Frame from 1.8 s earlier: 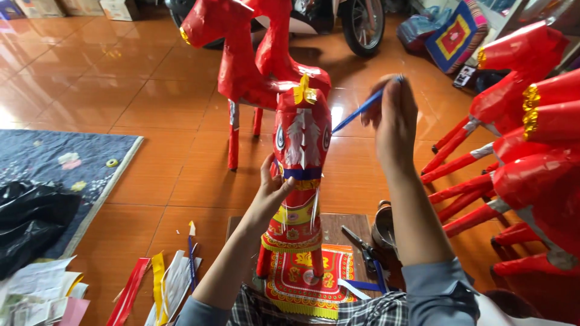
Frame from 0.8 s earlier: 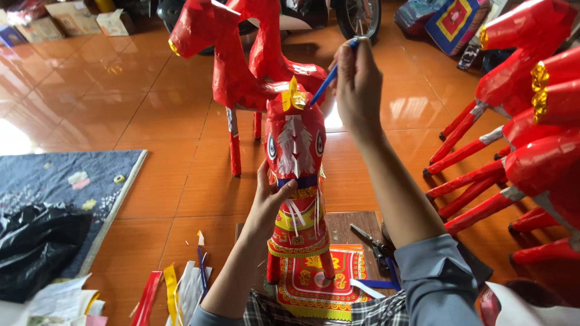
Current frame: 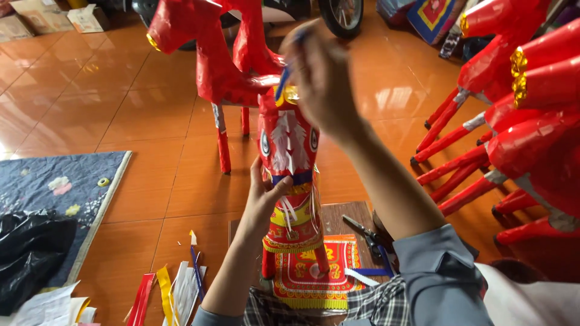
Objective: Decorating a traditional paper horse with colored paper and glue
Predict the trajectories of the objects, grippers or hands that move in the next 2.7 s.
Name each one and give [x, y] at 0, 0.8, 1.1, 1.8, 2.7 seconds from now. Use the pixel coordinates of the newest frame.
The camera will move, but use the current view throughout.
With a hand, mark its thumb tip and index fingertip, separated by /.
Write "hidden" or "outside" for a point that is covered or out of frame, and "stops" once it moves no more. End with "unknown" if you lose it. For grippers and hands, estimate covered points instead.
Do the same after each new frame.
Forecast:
blue pen-like stick: [286, 76] [243, 63] [267, 48] [330, 265] hidden
left hand: [289, 179]/[269, 152] [289, 182]/[270, 154] [287, 180]/[267, 153] [272, 248]/[262, 228] [272, 252]/[263, 251]
right hand: [292, 46]/[287, 56] [237, 71]/[249, 66] [265, 52]/[268, 54] [321, 275]/[323, 270] [316, 241]/[315, 229]

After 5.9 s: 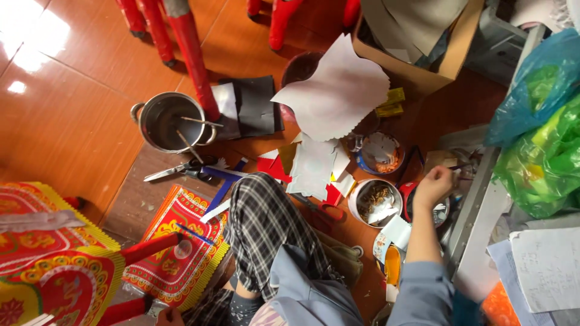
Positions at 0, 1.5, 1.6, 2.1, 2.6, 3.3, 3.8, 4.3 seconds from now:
purple paper pieces: hidden [241, 152] [241, 152] [238, 126] [229, 113] [148, 302] outside outside
left hand: [175, 305]/[171, 304] [182, 308]/[181, 308] [182, 309]/[181, 308] [187, 286]/[187, 277] [210, 298]/[208, 291] [147, 312]/[156, 303] outside outside
right hand: [436, 172]/[435, 169] [249, 141]/[240, 137] [251, 143]/[246, 141] [246, 132]/[254, 137] [230, 125]/[233, 125] outside outside outside

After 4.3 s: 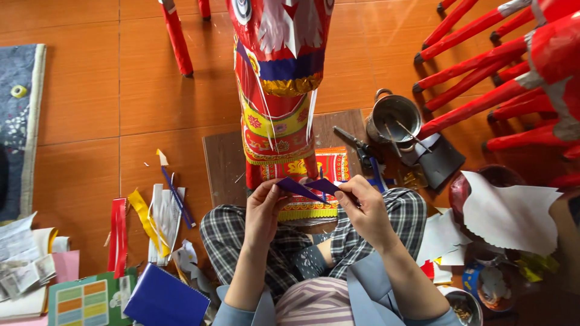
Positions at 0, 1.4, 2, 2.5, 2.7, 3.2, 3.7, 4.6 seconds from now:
left hand: [277, 187]/[283, 181] [279, 189]/[287, 188] [271, 188]/[277, 186] [269, 188]/[275, 186] [269, 188]/[274, 186] [282, 191]/[291, 188] [290, 195]/[298, 187] [296, 196]/[301, 186]
right hand: [336, 191]/[335, 191] [337, 198]/[335, 198] [345, 198]/[344, 199] [352, 200]/[350, 201] [351, 199]/[349, 201] [333, 202]/[331, 202] [325, 206]/[325, 200] [323, 200]/[322, 199]

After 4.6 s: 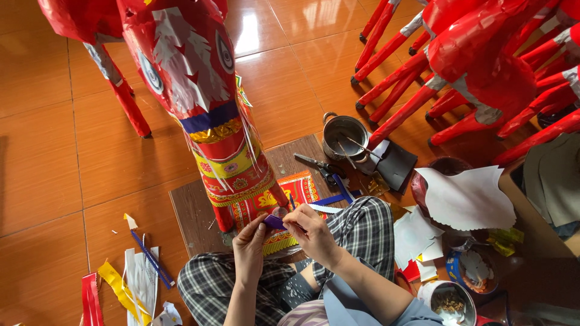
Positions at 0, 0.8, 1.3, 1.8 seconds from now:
purple paper pieces: [275, 222] [319, 212] [394, 249] outside
left hand: [263, 226]/[266, 216] [301, 209]/[301, 203] [382, 240]/[383, 236] [383, 251]/[386, 249]
right hand: [285, 223]/[283, 222] [337, 223]/[339, 212] [398, 250]/[399, 240] outside

